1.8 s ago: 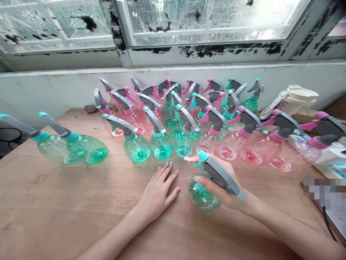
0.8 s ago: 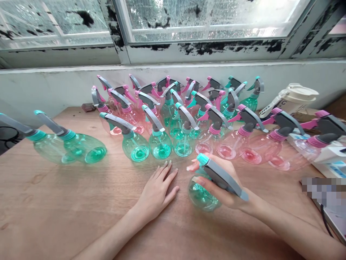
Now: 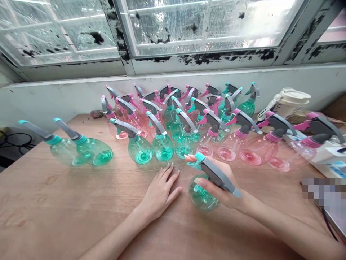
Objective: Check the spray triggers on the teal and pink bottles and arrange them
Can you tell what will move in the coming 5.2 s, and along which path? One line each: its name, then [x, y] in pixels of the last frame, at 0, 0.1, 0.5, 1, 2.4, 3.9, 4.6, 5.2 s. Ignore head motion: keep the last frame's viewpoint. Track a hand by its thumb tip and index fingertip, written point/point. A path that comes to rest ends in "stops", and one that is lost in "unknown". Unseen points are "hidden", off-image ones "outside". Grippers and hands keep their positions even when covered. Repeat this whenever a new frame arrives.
teal spray bottle: [206, 187] [206, 190] [167, 218] [96, 196] [105, 154] [119, 146] stops
teal spray bottle: [138, 147] [138, 147] [138, 147] [138, 147] [162, 191] [203, 177] stops
left hand: [180, 188]/[180, 174] [182, 189]/[181, 175] [176, 235]/[172, 198] [102, 202]/[97, 189] [120, 165]/[114, 151] [185, 194]/[184, 173] [183, 188]/[184, 175] [183, 188]/[184, 174]
right hand: [197, 181]/[190, 164] [197, 181]/[190, 164] [153, 209]/[155, 187] [112, 191]/[120, 169] [150, 199]/[154, 173] [194, 163]/[190, 157] [198, 167]/[193, 157] [197, 166]/[191, 154]

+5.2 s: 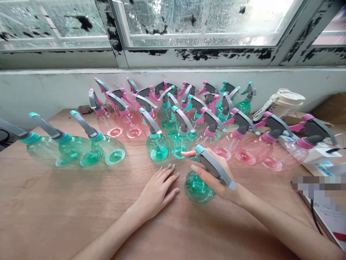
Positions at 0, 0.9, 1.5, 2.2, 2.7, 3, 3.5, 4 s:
teal spray bottle: [202, 181] [204, 180] [205, 182] [207, 189] stops
right hand: [194, 169]/[187, 155] [198, 165]/[195, 149] [196, 166]/[192, 155] [197, 176]/[190, 163] [197, 176]/[193, 171] [197, 177]/[190, 161] [197, 177]/[199, 180] [199, 179]/[191, 167]

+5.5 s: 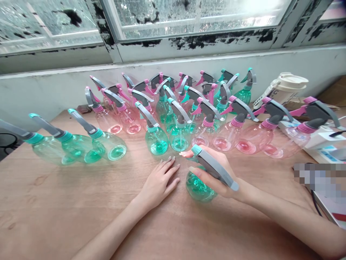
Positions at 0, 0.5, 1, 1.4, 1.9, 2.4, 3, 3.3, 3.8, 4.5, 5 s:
teal spray bottle: [203, 178] [204, 179] [175, 185] [130, 189] [130, 149] [133, 141] stops
teal spray bottle: [156, 137] [156, 137] [156, 137] [156, 137] [156, 137] [156, 137] [167, 168] [180, 184] [204, 183] [200, 169] [200, 167]
left hand: [178, 179]/[180, 171] [181, 183]/[180, 168] [178, 207]/[172, 177] [127, 206]/[123, 185] [128, 159]/[118, 148] [130, 150]/[119, 142] [132, 157]/[124, 146] [183, 221]/[171, 177] [213, 215]/[196, 173] [179, 175]/[179, 164] [178, 174]/[179, 162]
right hand: [193, 171]/[189, 162] [193, 171]/[189, 163] [151, 188]/[154, 166] [91, 216]/[101, 169] [160, 147]/[165, 140] [145, 141]/[156, 125] [160, 179]/[166, 163] [176, 204]/[185, 182] [196, 171]/[196, 157] [193, 159]/[183, 147] [191, 159]/[185, 145]

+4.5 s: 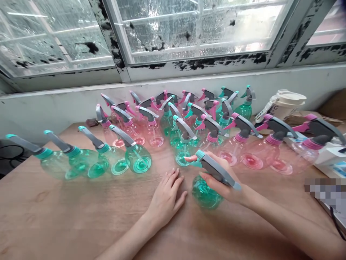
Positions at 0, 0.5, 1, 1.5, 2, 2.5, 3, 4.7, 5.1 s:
teal spray bottle: [208, 186] [208, 185] [209, 186] [211, 188] [211, 187] [211, 188] [214, 191] hidden [214, 189]
right hand: [201, 177]/[190, 163] [198, 177]/[192, 162] [198, 176]/[192, 165] [199, 176]/[192, 162] [200, 177]/[193, 162] [200, 176]/[193, 162] [202, 176]/[199, 172] unknown

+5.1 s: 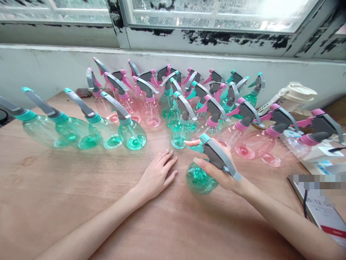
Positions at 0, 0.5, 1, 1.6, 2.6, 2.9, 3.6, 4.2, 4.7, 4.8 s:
teal spray bottle: [204, 170] [203, 170] [204, 174] [203, 173] [206, 175] [205, 175] [203, 176] [186, 171] [156, 138] [157, 136]
left hand: [176, 171]/[177, 159] [175, 171]/[178, 159] [176, 171]/[178, 160] [176, 171]/[178, 160] [176, 170]/[178, 160] [178, 173]/[180, 163] [194, 197]/[191, 167] [182, 186]/[175, 160] [159, 150]/[147, 134] [158, 147]/[146, 133]
right hand: [195, 161]/[190, 145] [196, 162]/[190, 146] [197, 163]/[194, 161] [196, 165]/[188, 146] [197, 164]/[191, 156] [198, 167]/[189, 147] [196, 164]/[191, 151] [181, 192]/[188, 152] [175, 179]/[171, 169] [174, 179]/[170, 171]

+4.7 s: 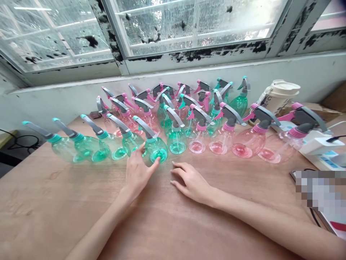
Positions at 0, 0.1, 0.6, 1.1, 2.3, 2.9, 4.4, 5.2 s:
teal spray bottle: [176, 137] [176, 137] [176, 137] [176, 136] [197, 181] [194, 177] stops
left hand: [158, 157]/[147, 144] [157, 154]/[146, 143] [155, 149]/[146, 140] [180, 139]/[170, 125] [207, 198]/[193, 169] [177, 182]/[180, 184] [177, 175]/[178, 164] [176, 175]/[178, 163]
right hand: [174, 182]/[170, 173] [173, 182]/[169, 175] [173, 182]/[169, 175] [173, 190]/[170, 177] [187, 167]/[184, 154] [188, 166]/[181, 154] [188, 165]/[182, 155] [188, 166]/[183, 157]

